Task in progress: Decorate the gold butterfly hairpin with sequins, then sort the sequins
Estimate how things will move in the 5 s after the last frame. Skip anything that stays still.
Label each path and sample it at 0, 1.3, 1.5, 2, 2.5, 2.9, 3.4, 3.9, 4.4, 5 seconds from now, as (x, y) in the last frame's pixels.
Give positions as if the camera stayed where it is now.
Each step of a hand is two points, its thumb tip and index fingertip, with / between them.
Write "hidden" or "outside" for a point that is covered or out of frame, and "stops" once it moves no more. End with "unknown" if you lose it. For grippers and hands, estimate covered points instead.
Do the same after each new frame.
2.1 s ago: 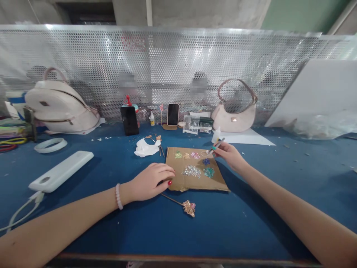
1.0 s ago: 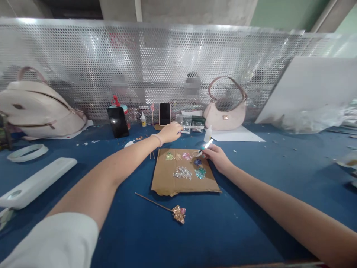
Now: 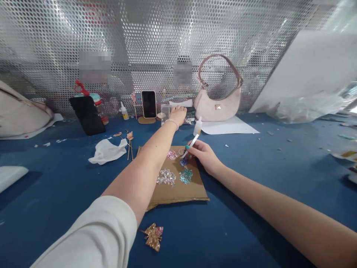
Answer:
metal tweezers: (190, 146) (188, 164) (182, 164) (181, 180) (179, 168) (180, 170) (180, 169) (180, 165) (159, 151) (173, 174)
small clear bag of sequins: (189, 121) (137, 136) (120, 160) (122, 167) (121, 168) (122, 167) (121, 168) stops
left hand: (182, 117)/(184, 111) (130, 131)/(132, 130) (111, 158)/(115, 156) (112, 164)/(117, 165) stops
right hand: (185, 147)/(188, 148) (183, 167)/(181, 167) (179, 167)/(177, 172) (184, 184)/(175, 173) (178, 172)/(179, 173) (181, 171)/(181, 172) (182, 168)/(182, 171) (181, 165)/(182, 167) (162, 151)/(163, 153) (172, 177)/(172, 179)

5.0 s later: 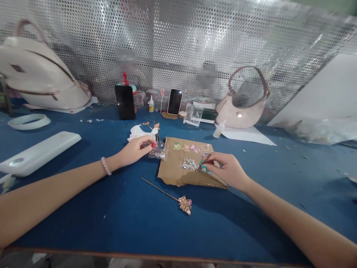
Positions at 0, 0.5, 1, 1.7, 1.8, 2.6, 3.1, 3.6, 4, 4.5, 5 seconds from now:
metal tweezers: (204, 162) (202, 160) (203, 159) (209, 160) (208, 160) (207, 159) (194, 147) (180, 136) (193, 159) stops
right hand: (203, 163)/(202, 165) (202, 162)/(202, 165) (203, 161)/(202, 165) (209, 161)/(209, 164) (209, 162)/(209, 165) (208, 162)/(209, 165) (196, 146)/(198, 148) (181, 136)/(185, 137) (193, 160)/(196, 163) stops

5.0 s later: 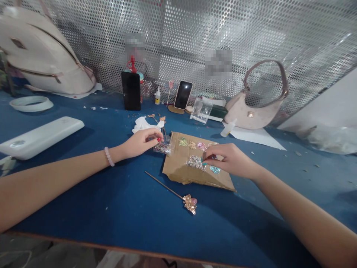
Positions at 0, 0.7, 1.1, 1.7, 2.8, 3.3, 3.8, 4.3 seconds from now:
metal tweezers: (203, 157) (203, 159) (204, 154) (195, 134) (210, 169) (211, 169) (206, 171) (207, 172)
right hand: (203, 160)/(207, 165) (204, 162)/(203, 165) (204, 156)/(206, 159) (196, 136)/(198, 138) (217, 171)/(226, 181) (214, 168)/(222, 177) (210, 166)/(218, 176) (210, 167)/(220, 177)

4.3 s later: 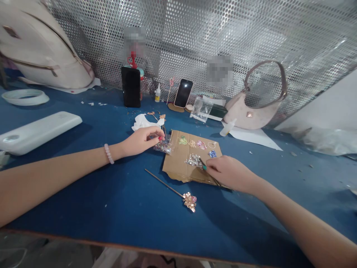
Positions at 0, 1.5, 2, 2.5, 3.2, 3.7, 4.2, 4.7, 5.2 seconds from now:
metal tweezers: (207, 170) (205, 154) (211, 141) (206, 147) (204, 148) stops
right hand: (209, 166)/(219, 176) (209, 153)/(207, 157) (213, 144)/(209, 144) (208, 146)/(208, 147) (206, 147)/(206, 150) (207, 146)/(206, 148) stops

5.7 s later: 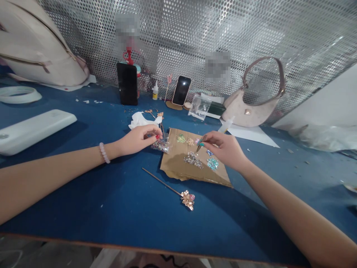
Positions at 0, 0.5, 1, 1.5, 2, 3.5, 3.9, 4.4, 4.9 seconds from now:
metal tweezers: (200, 144) (200, 142) (207, 138) (208, 141) (212, 141) (208, 145) (208, 146) (205, 138) (195, 135)
right hand: (203, 142)/(203, 145) (203, 141)/(203, 143) (210, 137)/(209, 136) (207, 144)/(207, 142) (208, 146)/(205, 148) (206, 151)/(203, 152) (205, 151)/(203, 151) (202, 142)/(200, 143) (192, 139)/(191, 141)

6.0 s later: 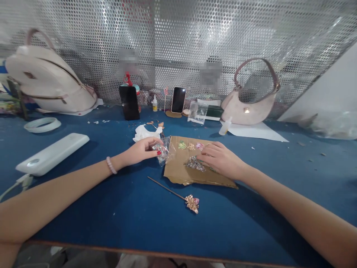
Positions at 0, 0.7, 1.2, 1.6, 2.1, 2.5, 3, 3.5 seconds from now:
left hand: (160, 153)/(162, 146) (161, 154)/(165, 148) (162, 153)/(165, 147) (162, 152)/(166, 147) (162, 148)/(166, 147) (166, 160)/(166, 141) stops

